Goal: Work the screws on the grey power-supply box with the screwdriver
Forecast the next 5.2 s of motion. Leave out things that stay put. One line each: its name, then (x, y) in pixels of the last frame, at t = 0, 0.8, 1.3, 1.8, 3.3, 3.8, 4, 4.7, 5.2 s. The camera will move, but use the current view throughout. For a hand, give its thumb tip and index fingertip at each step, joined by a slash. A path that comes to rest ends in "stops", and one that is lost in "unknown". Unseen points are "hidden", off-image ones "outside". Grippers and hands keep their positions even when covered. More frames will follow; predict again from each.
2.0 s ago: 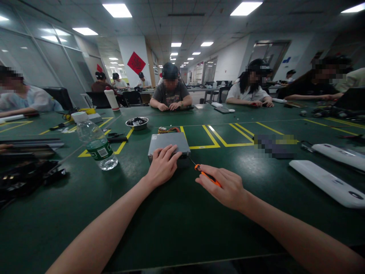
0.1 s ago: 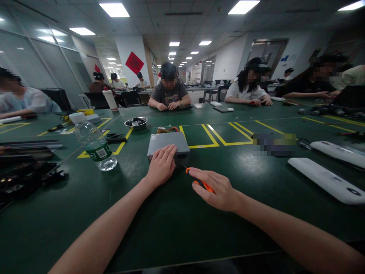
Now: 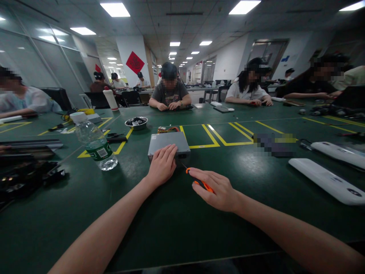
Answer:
orange and black screwdriver: (196, 178) (188, 184) (191, 180) (193, 178) (193, 178) (193, 176) (191, 179) (193, 177) (194, 176)
right hand: (197, 188)/(193, 188) (188, 194)/(184, 194) (191, 192)/(187, 187) (192, 191)/(188, 187) (194, 190)/(189, 186) (195, 188)/(190, 184) (194, 191)/(186, 188) (194, 189)/(191, 184) (194, 189)/(191, 185)

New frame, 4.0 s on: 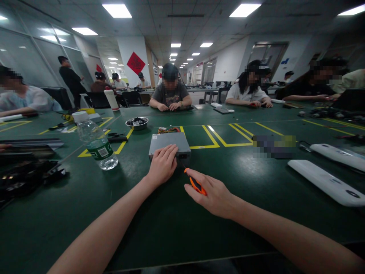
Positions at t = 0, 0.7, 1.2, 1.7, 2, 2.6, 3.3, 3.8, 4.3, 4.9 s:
orange and black screwdriver: (192, 179) (194, 177) (194, 176) (195, 176) (192, 180) (194, 176) (194, 176) (197, 180) (207, 173) (206, 172)
right hand: (195, 190)/(187, 188) (195, 189)/(192, 184) (194, 189)/(192, 184) (194, 189)/(192, 183) (195, 191)/(186, 187) (197, 186)/(191, 181) (194, 189)/(193, 184) (199, 190)/(196, 189) (207, 180)/(205, 180) (207, 180)/(205, 181)

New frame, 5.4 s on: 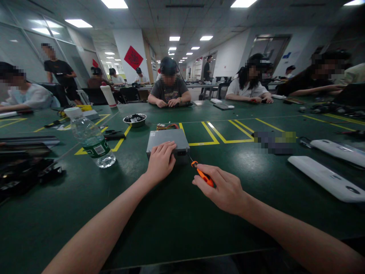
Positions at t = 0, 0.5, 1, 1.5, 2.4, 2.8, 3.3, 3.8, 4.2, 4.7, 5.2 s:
left hand: (172, 155)/(178, 147) (173, 155)/(177, 146) (173, 155)/(177, 146) (176, 163)/(184, 153) (178, 167)/(188, 154) (178, 168)/(188, 154) (178, 168)/(188, 154) (179, 168)/(188, 154) (173, 161)/(181, 150) (170, 156)/(173, 142) (170, 156)/(173, 143)
right hand: (199, 183)/(194, 179) (200, 178)/(198, 175) (200, 179)/(198, 176) (202, 175)/(202, 170) (201, 177)/(199, 174) (202, 176)/(200, 173) (203, 173)/(203, 170) (206, 173)/(205, 170) (205, 175)/(203, 174) (196, 180)/(194, 178) (196, 178)/(194, 175)

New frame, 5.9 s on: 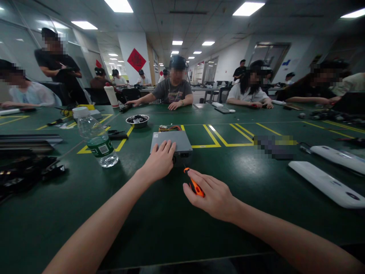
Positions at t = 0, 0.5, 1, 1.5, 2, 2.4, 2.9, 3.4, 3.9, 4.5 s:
right hand: (192, 191)/(185, 188) (192, 190)/(186, 186) (193, 189)/(187, 186) (195, 188)/(190, 184) (195, 187)/(191, 184) (196, 187)/(191, 184) (196, 187)/(190, 185) (196, 187)/(191, 183) (196, 188)/(191, 185) (195, 189)/(190, 187)

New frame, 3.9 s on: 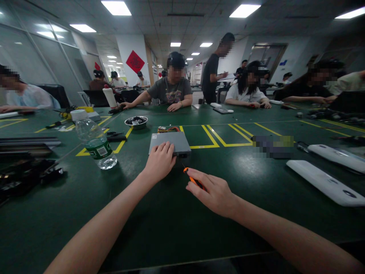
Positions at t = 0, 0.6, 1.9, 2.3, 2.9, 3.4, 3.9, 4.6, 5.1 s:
orange and black screwdriver: (192, 178) (191, 180) (206, 172) (205, 171) (204, 172) stops
left hand: (175, 156)/(174, 146) (176, 156)/(175, 146) (176, 156)/(175, 147) (176, 156)/(175, 146) (176, 162)/(176, 147) (173, 169)/(183, 156) (175, 174)/(186, 158) stops
right hand: (194, 189)/(189, 186) (193, 189)/(188, 187) (206, 179)/(205, 179) (206, 178)/(204, 178) (202, 183)/(197, 179) (203, 182)/(198, 178) (204, 182)/(198, 178) stops

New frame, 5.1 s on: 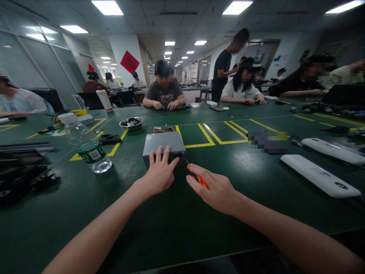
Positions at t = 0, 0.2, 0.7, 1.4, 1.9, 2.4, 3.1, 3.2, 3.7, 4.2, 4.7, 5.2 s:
orange and black screwdriver: (196, 174) (197, 171) (196, 172) (193, 175) (193, 174) (194, 172) (199, 170) (201, 167) (197, 174) (197, 178) stops
right hand: (197, 182)/(188, 179) (196, 182)/(193, 177) (195, 181)/(192, 176) (196, 185)/(190, 180) (195, 185)/(188, 180) (197, 182)/(189, 178) (199, 179)/(192, 174) (199, 177)/(197, 172) (194, 184)/(194, 180) (194, 183)/(195, 178) (197, 186)/(192, 176) (198, 183)/(193, 175)

